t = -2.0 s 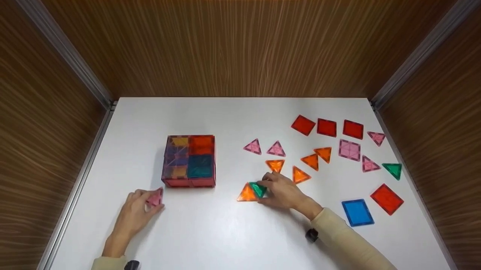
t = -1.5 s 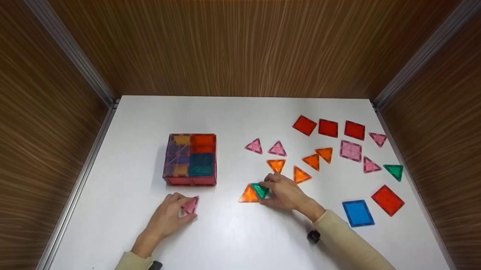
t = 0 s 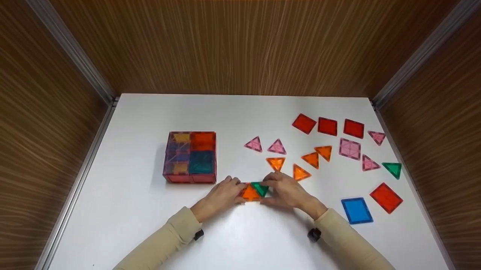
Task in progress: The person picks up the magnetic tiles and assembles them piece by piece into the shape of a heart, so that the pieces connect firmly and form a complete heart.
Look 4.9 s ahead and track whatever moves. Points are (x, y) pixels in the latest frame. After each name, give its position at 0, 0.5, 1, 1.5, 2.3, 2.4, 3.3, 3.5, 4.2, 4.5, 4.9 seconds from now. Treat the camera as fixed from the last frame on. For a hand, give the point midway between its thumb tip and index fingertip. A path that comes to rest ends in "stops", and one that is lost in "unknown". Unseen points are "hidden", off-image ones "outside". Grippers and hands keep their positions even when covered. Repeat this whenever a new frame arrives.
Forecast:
orange triangle tile: (250, 194) (250, 181) (248, 168) (246, 163) (247, 162) stops
green triangle tile: (260, 188) (261, 181) (258, 169) (258, 165) stops
pink triangle tile: (254, 144) (254, 144) (254, 144) (254, 144) (258, 144) (261, 144) (269, 178) (256, 189) (242, 198) stops
left hand: (251, 192) (249, 180) (241, 163) (242, 159) (243, 159) (243, 159) (243, 156) (242, 156) (242, 180) (246, 192) (246, 194)
right hand: (265, 192) (268, 179) (264, 169) (263, 154) (262, 143) (266, 143) (272, 176) (260, 188) (267, 183) (281, 167) (283, 173)

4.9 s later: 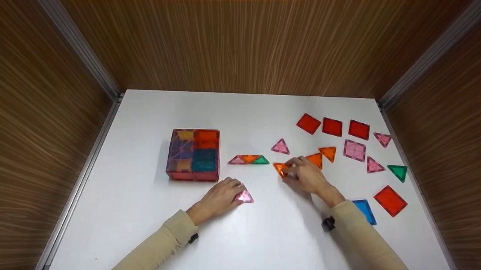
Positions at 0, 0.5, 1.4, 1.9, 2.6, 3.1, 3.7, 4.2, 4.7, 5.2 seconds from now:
pink triangle tile: (246, 196) (247, 193) (246, 194) (246, 193) (246, 193) (246, 191) (247, 190) (245, 179) hidden hidden
orange triangle tile: (280, 169) (264, 186) (255, 188) (256, 188) (256, 187) (255, 185) (256, 185) (255, 177) stops
pink triangle tile: (281, 147) (281, 147) (281, 147) (280, 148) (280, 179) (266, 191) (266, 190) (265, 179) stops
left hand: (248, 193) (251, 191) (251, 192) (250, 191) (250, 192) (252, 190) (255, 184) (251, 176) stops
right hand: (286, 173) (270, 189) (284, 161) (283, 148) (282, 178) (269, 190) (267, 186) (267, 177) (266, 175) (329, 183)

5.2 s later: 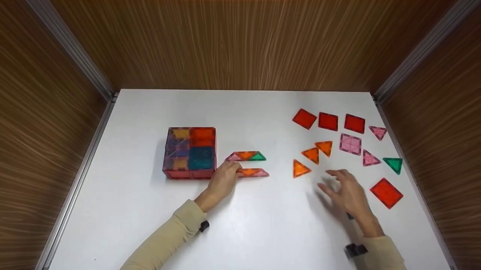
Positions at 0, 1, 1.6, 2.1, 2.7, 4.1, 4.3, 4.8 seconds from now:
blue square tile: hidden (338, 189) (277, 161) (265, 163) (265, 165) stops
red square tile: (386, 193) (386, 193) (386, 193) (386, 193) (386, 193) (384, 189) (386, 190) (371, 183)
right hand: (325, 177) (339, 184) (280, 160) (267, 162) (266, 164) (379, 185) (386, 188) (371, 181)

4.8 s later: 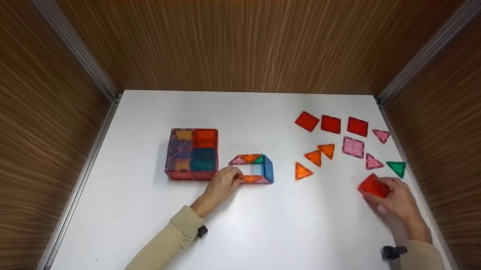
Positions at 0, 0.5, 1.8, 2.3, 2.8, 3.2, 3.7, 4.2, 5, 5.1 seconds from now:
orange triangle tile: (252, 178) (251, 179) (250, 180) (257, 179) (262, 179) stops
pink triangle tile: (263, 181) (263, 181) hidden hidden (274, 180) stops
blue square tile: (268, 170) (268, 170) (269, 167) (276, 168) stops
red square tile: (374, 187) (320, 166) (253, 165) (259, 165) (263, 165) stops
red square tile: (307, 121) (307, 121) (307, 121) (307, 121) (307, 121) (307, 121) (306, 121) (298, 127) (279, 139) (273, 144)
left hand: (247, 177) (247, 177) (246, 177) (252, 178) (256, 177) (256, 177) (256, 177) (256, 177) (256, 162) (258, 158)
right hand: (374, 185) (320, 165) (256, 166) (267, 166) (280, 155) (304, 128) (312, 124) (306, 130) (289, 142) (284, 146)

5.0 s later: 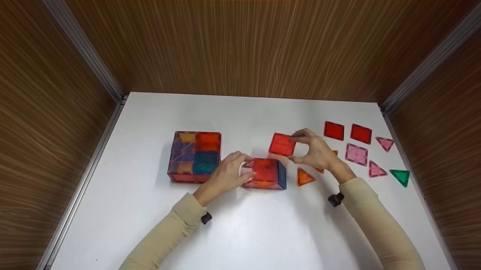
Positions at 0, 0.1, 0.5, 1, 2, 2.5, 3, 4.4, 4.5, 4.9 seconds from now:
pink triangle tile: (249, 164) hidden hidden hidden hidden hidden hidden (196, 192) (191, 191) (180, 185)
orange triangle tile: hidden hidden hidden hidden hidden hidden (263, 172) (210, 198) (204, 197) (192, 192)
green triangle tile: hidden hidden hidden hidden hidden hidden (275, 172) (223, 191) (217, 190) (206, 185)
blue square tile: (282, 175) (282, 175) (282, 175) (282, 175) (281, 174) (282, 176) (283, 183) (231, 198) (225, 196) (214, 191)
red square tile: (265, 170) (265, 170) (265, 170) (265, 170) (264, 171) (265, 175) (264, 188) (211, 209) (205, 208) (193, 203)
red square tile: (282, 145) (276, 149) (263, 164) (251, 169) (248, 172) (249, 176) (247, 183) hidden hidden hidden
left hand: (258, 166) (261, 163) (268, 163) (258, 168) (253, 171) (254, 175) (256, 181) (200, 195) (195, 194) (183, 189)
right hand: (292, 147) (287, 151) (273, 164) (276, 165) (279, 171) (282, 169) (282, 176) (234, 191) (229, 190) (219, 186)

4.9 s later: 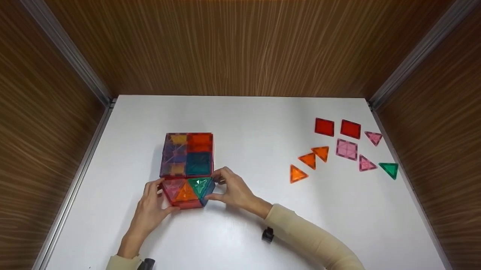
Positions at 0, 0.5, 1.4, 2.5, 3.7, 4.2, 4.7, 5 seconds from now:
pink triangle tile: (173, 187) (172, 186) (191, 160) (189, 147) (188, 141) (188, 137) stops
orange triangle tile: (186, 194) (185, 192) (199, 170) (194, 156) hidden hidden hidden hidden
green triangle tile: (199, 186) (198, 185) (213, 169) (207, 160) (212, 159) (212, 155) stops
blue square tile: (207, 192) (206, 193) (219, 178) (211, 170) (215, 169) stops
red square tile: (187, 205) (186, 203) (198, 181) hidden hidden hidden hidden hidden
multicolored magnetic tile box: (187, 157) (187, 157) (214, 141) (219, 135) (220, 134) stops
orange triangle tile: (297, 174) (297, 174) (297, 174) (297, 174) (297, 174) (297, 174) (291, 175) (268, 175)
left hand: (176, 191) (175, 188) (192, 164) (196, 152) (221, 153) stops
right hand: (213, 186) (215, 173) (232, 158) (236, 147) (315, 149) (300, 170) (290, 174) (267, 175)

